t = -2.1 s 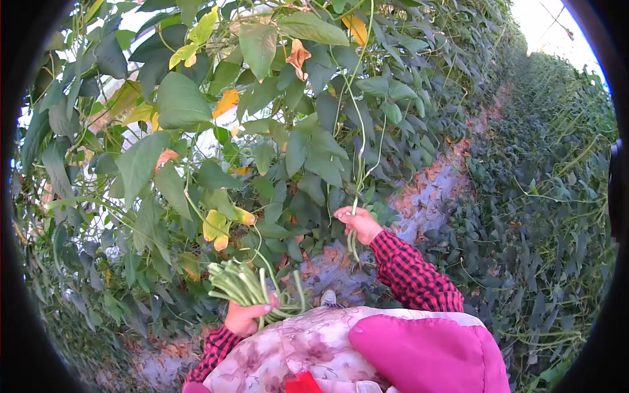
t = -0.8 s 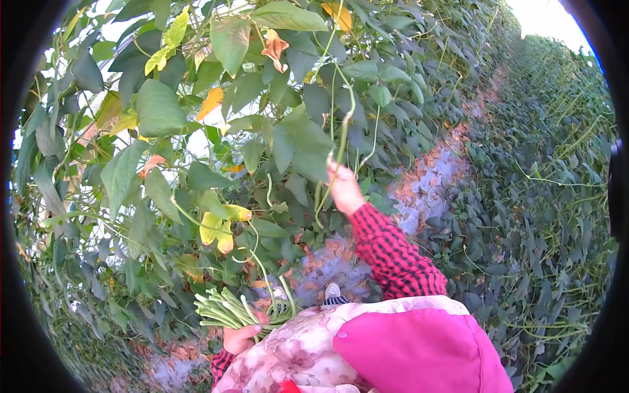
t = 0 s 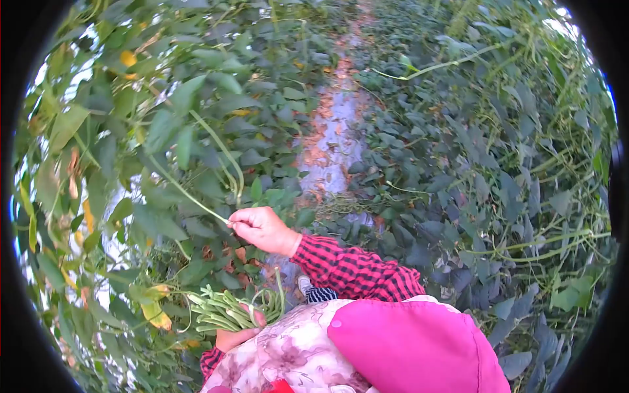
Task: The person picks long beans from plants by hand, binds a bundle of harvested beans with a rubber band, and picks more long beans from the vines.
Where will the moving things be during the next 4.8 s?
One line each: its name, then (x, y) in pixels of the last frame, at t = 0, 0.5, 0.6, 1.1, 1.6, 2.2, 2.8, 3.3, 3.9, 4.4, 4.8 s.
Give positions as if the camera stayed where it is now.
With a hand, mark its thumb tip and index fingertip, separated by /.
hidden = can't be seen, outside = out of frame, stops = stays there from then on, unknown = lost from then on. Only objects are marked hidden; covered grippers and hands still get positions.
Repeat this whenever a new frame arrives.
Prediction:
bundle of long beans: (228, 313) (251, 266) (257, 243) (264, 160) (252, 124) (255, 110) (315, 49) (333, 49) (325, 55) (346, 61) (341, 65)
long green bean: (206, 209) (299, 259) (303, 243) hidden hidden hidden hidden hidden hidden hidden hidden
long green bean: hidden hidden (451, 25) (451, 25) (451, 25) (451, 25) (451, 25) (467, 40) (444, 99) (440, 86) (431, 91)
left hand: (258, 332)/(250, 315) (280, 288)/(277, 272) (282, 268)/(279, 249) (282, 189)/(283, 170) (263, 138)/(267, 131) (258, 118)/(283, 105) (321, 54)/(326, 57) (340, 54)/(343, 55) (331, 60)/(337, 62) (354, 63)/(357, 67) (350, 67)/(352, 72)
right hand: (236, 228)/(232, 229) (283, 232)/(274, 226) (298, 218)/(287, 214) (278, 150)/(278, 148) (263, 144)/(256, 135) (260, 137)/(249, 136) outside outside (460, 35)/(459, 33) (457, 48)/(456, 49) (444, 61)/(443, 61)

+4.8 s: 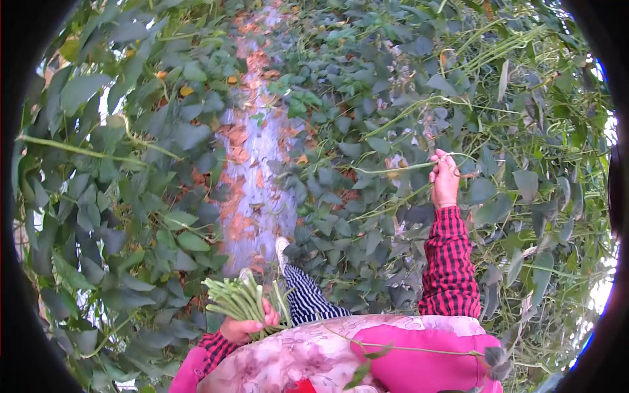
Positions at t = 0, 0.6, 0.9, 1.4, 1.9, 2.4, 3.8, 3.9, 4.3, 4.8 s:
bundle of long beans: (241, 303) (225, 290) (227, 289) (244, 300) (254, 298) (256, 299) (223, 328) (215, 336) (165, 336) (172, 334)
long green bean: (398, 169) (269, 263) hidden hidden hidden hidden hidden hidden hidden hidden
curved green bean: hidden (271, 211) (271, 211) (271, 211) (271, 211) (272, 209) (130, 196) (103, 192) (45, 188) (71, 210)
long green bean: (86, 152) (86, 152) (86, 152) (86, 152) (86, 152) (86, 152) (86, 152) (86, 152) (83, 163) (107, 174)
left hand: (261, 328)/(266, 311) (239, 306)/(244, 295) (243, 308)/(246, 293) (256, 317)/(258, 311) (259, 314)/(263, 308) (262, 314)/(266, 307) (249, 339)/(248, 326) (242, 344)/(239, 331) (193, 351)/(182, 325) (201, 351)/(173, 315)
right hand: (443, 157)/(438, 150) (247, 290)/(242, 288) (237, 281)/(237, 280) (281, 232)/(279, 230) (289, 197)/(285, 205) (287, 201)/(290, 204) (128, 190)/(125, 190) (63, 157)/(61, 159) unknown

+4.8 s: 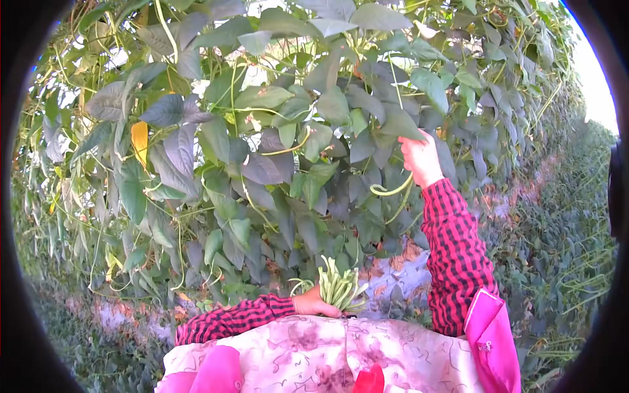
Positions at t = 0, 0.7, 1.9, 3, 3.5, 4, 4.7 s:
bundle of long beans: (337, 290) (308, 312) (382, 308) (456, 261) (442, 194) (451, 171) (496, 192)
curved green bean: (393, 191) (303, 252) hidden hidden hidden hidden hidden
long green bean: (404, 201) (321, 266) hidden hidden hidden hidden hidden
left hand: (339, 314)/(352, 288) (319, 335)/(326, 311) (383, 332)/(399, 307) (450, 282)/(456, 280) (443, 212)/(447, 213) (453, 184)/(457, 188) (501, 224)/(503, 229)
right hand: (403, 140)/(400, 138) (266, 216)/(263, 201) (400, 319)/(403, 311) (484, 243)/(481, 240) (497, 119)/(496, 117) (498, 128)/(495, 129) unknown

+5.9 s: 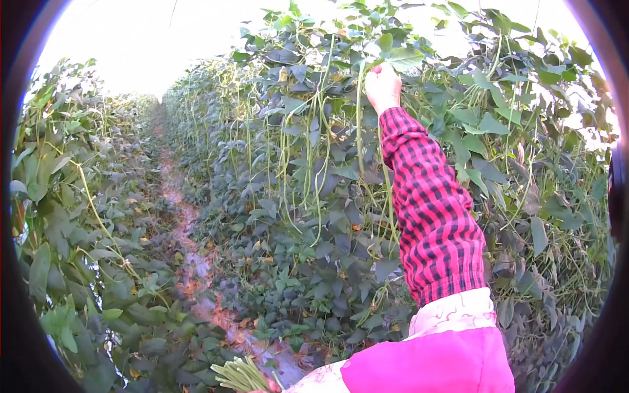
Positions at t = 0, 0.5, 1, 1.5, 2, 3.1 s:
long green bean: (386, 177) (349, 200) (376, 182) (406, 217) (408, 239) (441, 249)
long green bean: (360, 128) (341, 157) (362, 161) (357, 211) (411, 230) (413, 243)
left hand: (275, 377)/(276, 363) (272, 373)/(273, 358) outside/(261, 377) (266, 392)/(267, 376) outside/(260, 377) (265, 386)/(266, 371)
right hand: (372, 73)/(372, 74) (356, 78)/(363, 77) (374, 66)/(370, 69) (372, 118)/(363, 117) (431, 138)/(428, 142) (449, 146)/(445, 142)

